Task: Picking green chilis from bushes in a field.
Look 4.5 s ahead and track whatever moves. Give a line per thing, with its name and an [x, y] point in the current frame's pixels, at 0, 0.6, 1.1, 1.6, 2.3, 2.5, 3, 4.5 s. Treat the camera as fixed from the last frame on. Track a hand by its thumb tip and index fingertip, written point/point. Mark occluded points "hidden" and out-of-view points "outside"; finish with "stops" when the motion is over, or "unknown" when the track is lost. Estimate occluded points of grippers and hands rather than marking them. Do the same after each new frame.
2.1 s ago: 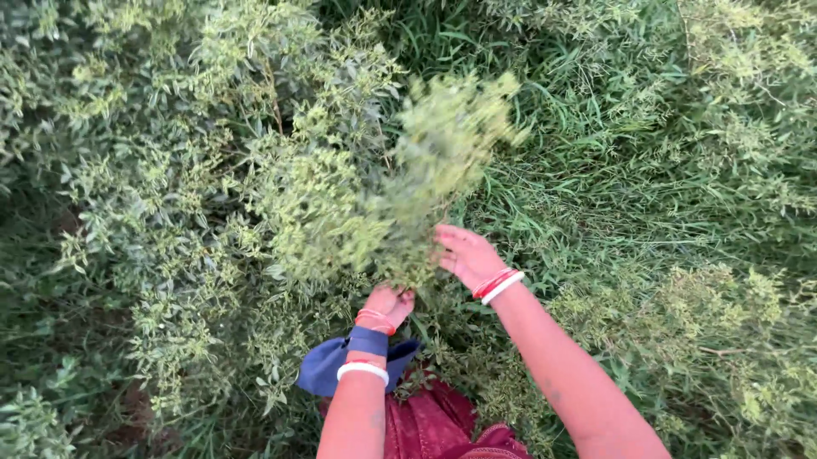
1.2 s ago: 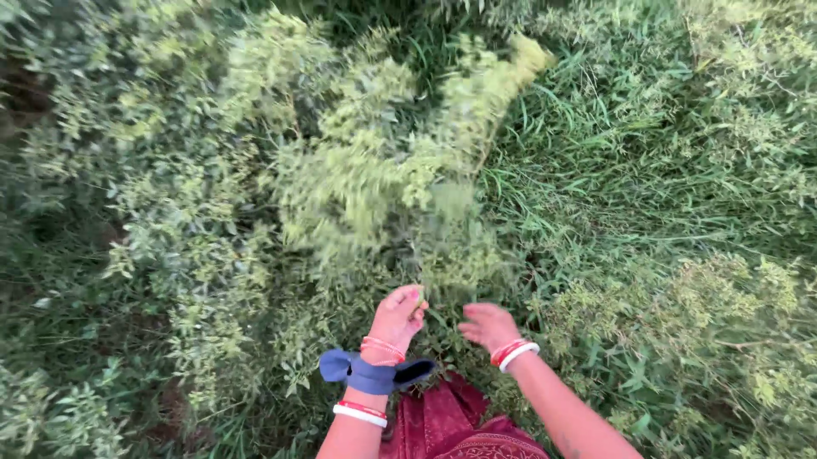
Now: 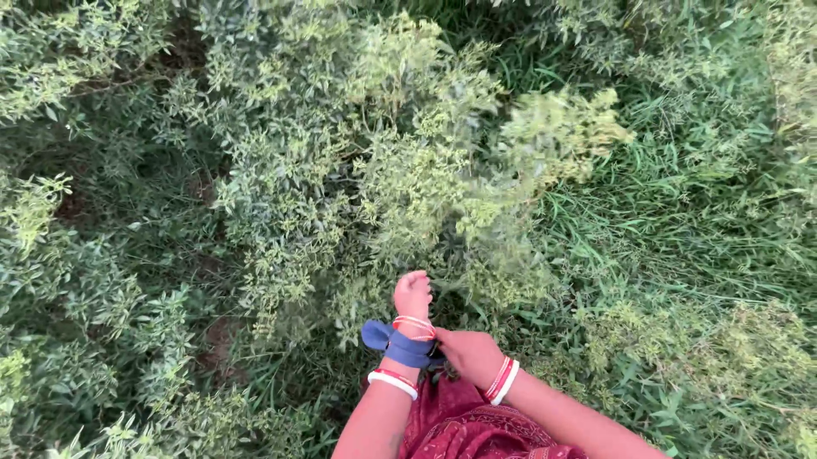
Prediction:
blue cloth bag: [398, 344] [402, 339] [401, 348] [431, 338] [433, 325] [388, 314] [400, 369] [397, 355]
left hand: [423, 278]/[424, 273] [416, 266]/[417, 261] [425, 272]/[427, 266] [532, 303]/[523, 259] [449, 247]/[440, 203] [424, 276]/[413, 256] [446, 343]/[447, 336] [461, 341]/[455, 330]
right hand: [443, 350]/[433, 330] [500, 232]/[490, 229] [558, 190]/[554, 192] [535, 354]/[525, 336] [555, 377]/[548, 363] [575, 352]/[570, 338] [510, 301]/[506, 287] [489, 327]/[481, 312]

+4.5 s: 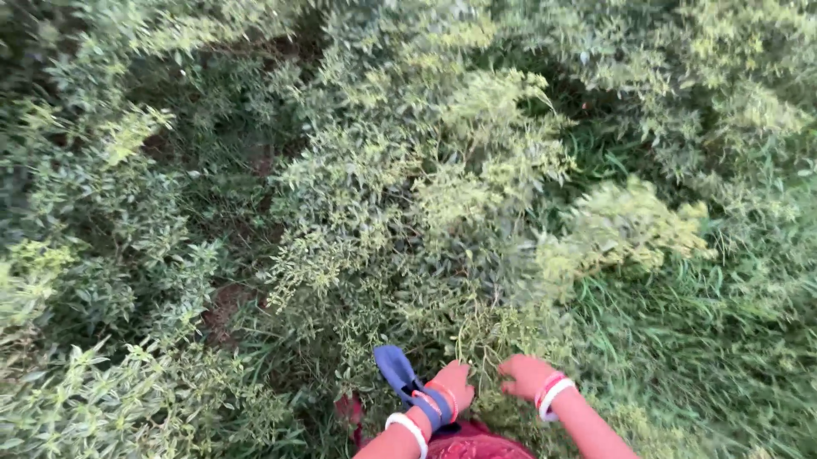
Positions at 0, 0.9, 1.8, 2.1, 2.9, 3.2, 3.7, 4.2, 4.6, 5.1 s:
blue cloth bag: [402, 377] [396, 379] [385, 363] [364, 351] [360, 330] [343, 334] [332, 312] [352, 356] [353, 365] [363, 341]
left hand: [470, 387]/[465, 374] [449, 389]/[446, 377] [438, 370]/[435, 358] [414, 357]/[415, 347] [408, 328]/[410, 331] [391, 313]/[395, 310] [315, 248]/[279, 241] [389, 328]/[387, 323] [386, 331]/[387, 327] [386, 309]/[387, 308]
right hand: [504, 382]/[498, 364] [475, 353]/[473, 348] [470, 345]/[476, 334] [456, 343]/[465, 333] [445, 338]/[448, 320] [393, 316]/[389, 297] [357, 232]/[348, 196] [433, 300]/[423, 291] [403, 284]/[398, 272] unknown

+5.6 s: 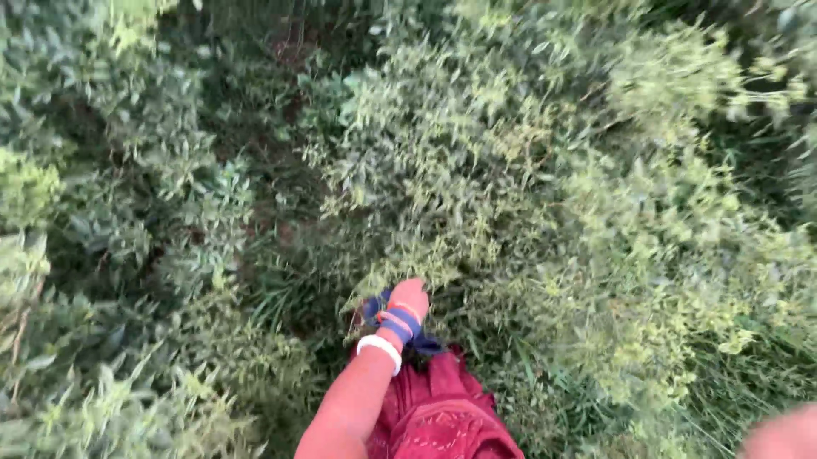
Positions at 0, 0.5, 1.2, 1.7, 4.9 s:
blue cloth bag: [396, 321] [391, 342] [450, 258] [446, 266] [432, 243]
left hand: [423, 290]/[422, 287] [420, 308]/[417, 307] [468, 144]/[449, 95] [456, 191]/[462, 182] [461, 163]/[466, 163]

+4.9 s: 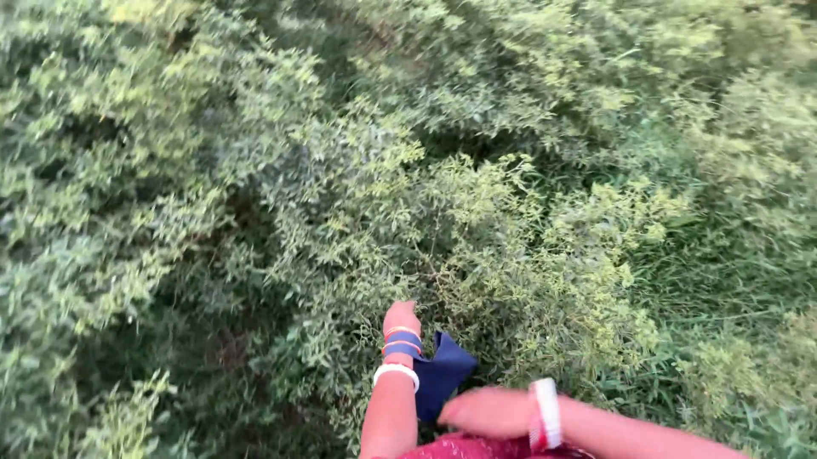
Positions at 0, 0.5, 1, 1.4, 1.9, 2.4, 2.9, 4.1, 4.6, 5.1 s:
blue cloth bag: [442, 375] [435, 379] [448, 374] [457, 370] [452, 358] [453, 373] [457, 403] [463, 381] [434, 350] [402, 349]
left hand: [409, 309]/[412, 306] [410, 317]/[413, 312] [401, 321]/[400, 313] [405, 336]/[405, 324] [423, 291]/[439, 295] [456, 311]/[454, 311] [456, 341]/[456, 339] [468, 313]/[472, 312] [414, 291]/[419, 291] [372, 281]/[370, 280]

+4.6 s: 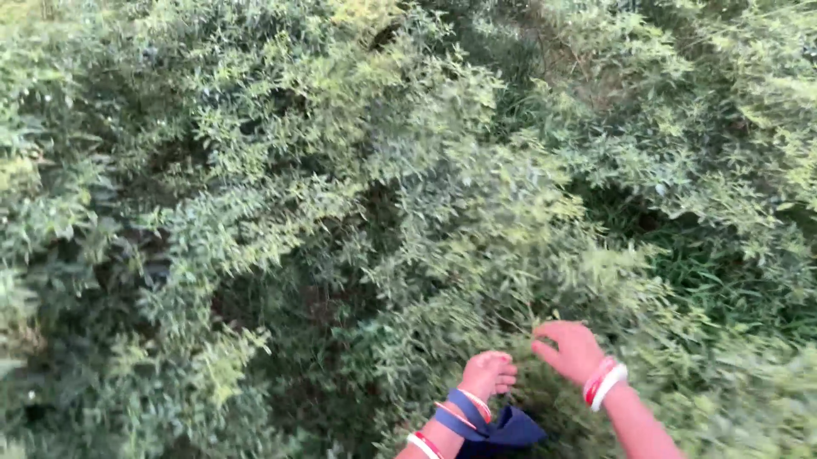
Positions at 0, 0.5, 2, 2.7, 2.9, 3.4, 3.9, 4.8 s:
blue cloth bag: [500, 431] [468, 409] [439, 417] [449, 417] [446, 418] [445, 423] [468, 424] [301, 342]
left hand: [505, 358]/[509, 359] [466, 323]/[464, 320] [462, 366]/[461, 362] [482, 344]/[483, 343] [486, 357]/[491, 358] [500, 346]/[502, 341] [502, 344]/[505, 338] [350, 277]/[351, 274]
right hand: [534, 345]/[536, 333] [471, 281]/[482, 240] [519, 214]/[537, 194] [493, 349]/[491, 339] [508, 329]/[508, 322] [495, 363]/[495, 356] [498, 368]/[493, 345] [374, 282]/[382, 261]

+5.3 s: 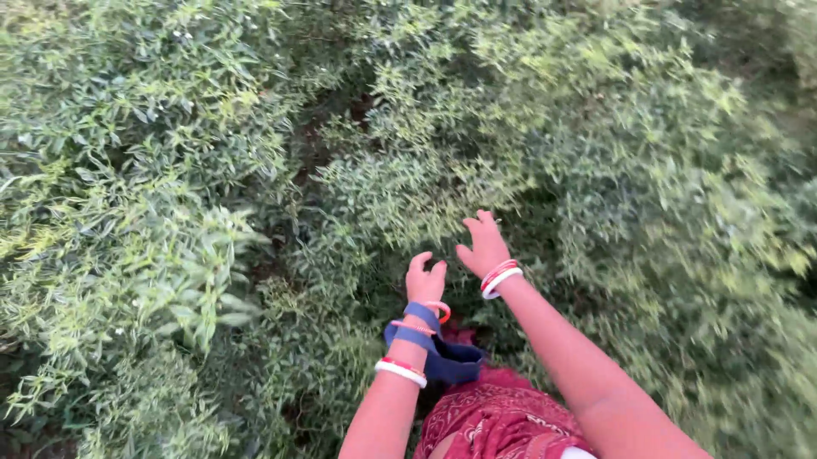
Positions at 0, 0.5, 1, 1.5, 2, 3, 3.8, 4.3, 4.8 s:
blue cloth bag: [440, 357] [389, 246] [423, 237] [377, 247] [381, 286] [414, 236] [391, 242] [358, 242] [390, 250]
left hand: [442, 260]/[433, 253] [372, 185]/[346, 182] [472, 215]/[472, 207] [439, 243]/[444, 229] [389, 225]/[378, 219] [397, 181]/[405, 184] [360, 171]/[369, 185] [311, 177]/[311, 175] [465, 231]/[459, 222]
right hand: [458, 248]/[467, 219] [424, 241]/[407, 217] [495, 203]/[491, 201] [436, 226]/[443, 219] [431, 201]/[428, 197] [482, 168]/[479, 183] [474, 103]/[459, 130] [532, 112]/[522, 131] [439, 190]/[445, 180]

